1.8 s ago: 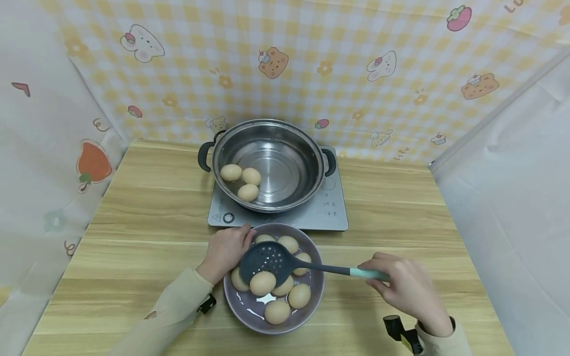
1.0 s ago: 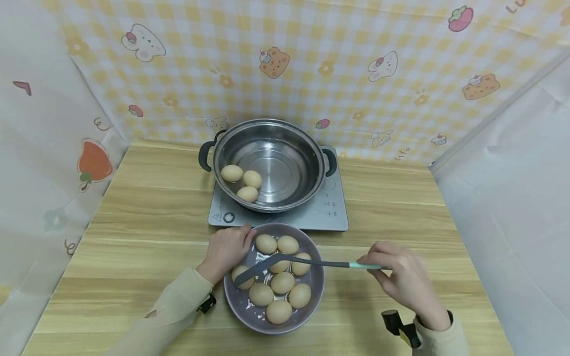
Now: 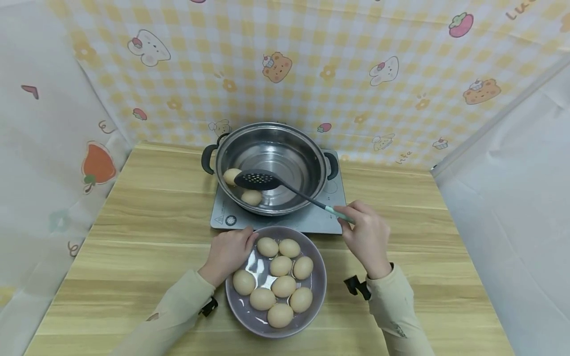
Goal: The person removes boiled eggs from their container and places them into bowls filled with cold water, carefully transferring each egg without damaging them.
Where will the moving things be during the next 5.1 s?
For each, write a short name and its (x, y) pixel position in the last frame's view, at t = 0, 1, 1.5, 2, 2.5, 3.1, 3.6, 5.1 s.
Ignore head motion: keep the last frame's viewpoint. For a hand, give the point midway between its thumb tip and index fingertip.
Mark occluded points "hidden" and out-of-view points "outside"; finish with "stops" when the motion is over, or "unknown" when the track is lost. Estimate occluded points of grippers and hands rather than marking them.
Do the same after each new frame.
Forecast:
gray slotted spoon with mint handle: (293, 190) (294, 200) (293, 204) (298, 205) (302, 199) (315, 212) (314, 239) (310, 253)
light brown boiled egg: (251, 197) (254, 200) (255, 197) (253, 194) (260, 185) (270, 200) (266, 237) (264, 282)
right hand: (335, 213) (336, 222) (331, 225) (336, 222) (343, 220) (368, 239) (372, 265) (370, 274)

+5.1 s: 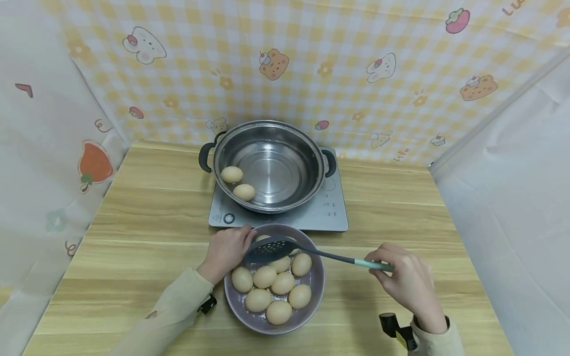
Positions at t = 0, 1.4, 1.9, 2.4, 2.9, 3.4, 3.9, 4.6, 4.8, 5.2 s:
gray slotted spoon with mint handle: (308, 250) (291, 185) (289, 195) (291, 200) (295, 199) (298, 199) (307, 199) (310, 218) (310, 226) (311, 238)
light brown boiled egg: (244, 192) (244, 192) (249, 197) (251, 195) (251, 193) (256, 189) (263, 188) (263, 215) (263, 226) (263, 244)
right hand: (368, 270) (331, 208) (330, 214) (332, 217) (336, 217) (341, 217) (353, 221) (366, 241) (368, 247) (368, 258)

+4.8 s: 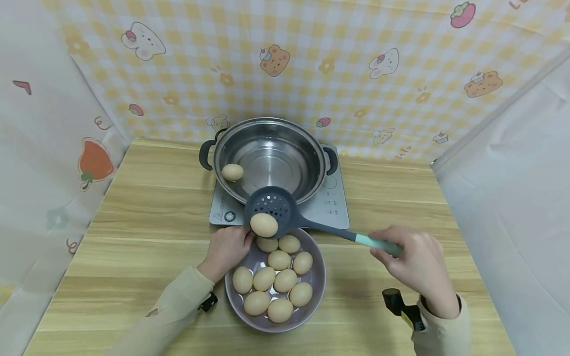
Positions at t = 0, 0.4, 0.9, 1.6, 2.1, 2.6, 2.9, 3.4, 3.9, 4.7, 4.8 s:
gray slotted spoon with mint handle: (311, 224) (312, 237) (309, 243) (308, 235) (304, 187) (293, 165) (285, 169) (277, 182) (286, 194) (295, 200) (295, 200)
light brown boiled egg: (264, 224) (263, 243) (264, 254) (250, 256) stops
light brown boiled egg: (232, 172) (232, 172) (232, 172) (232, 172) (232, 172) (232, 172) (232, 172) (244, 193) (256, 196) (262, 196) (262, 195)
right hand: (369, 246) (370, 257) (364, 262) (366, 255) (355, 215) (328, 186) (318, 186) (312, 197) (327, 211) (336, 216) (336, 216)

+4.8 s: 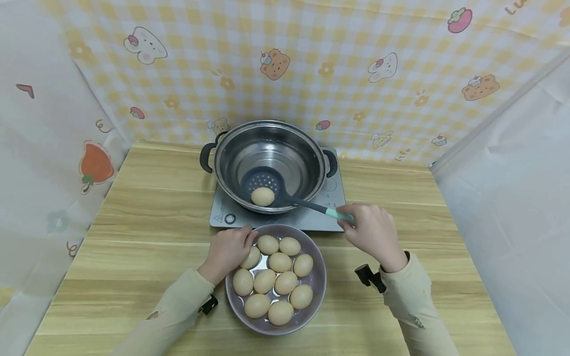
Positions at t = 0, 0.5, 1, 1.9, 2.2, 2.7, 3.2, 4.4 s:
gray slotted spoon with mint handle: (296, 202) (304, 197) (319, 206) (316, 252) (314, 249) (314, 241) (313, 236) (363, 193)
light brown boiled egg: (263, 197) (270, 192) (283, 201) (280, 260) (278, 260) (276, 271) stops
right hand: (336, 218) (346, 216) (370, 233) (374, 275) (369, 273) (373, 267) (365, 268) (371, 223)

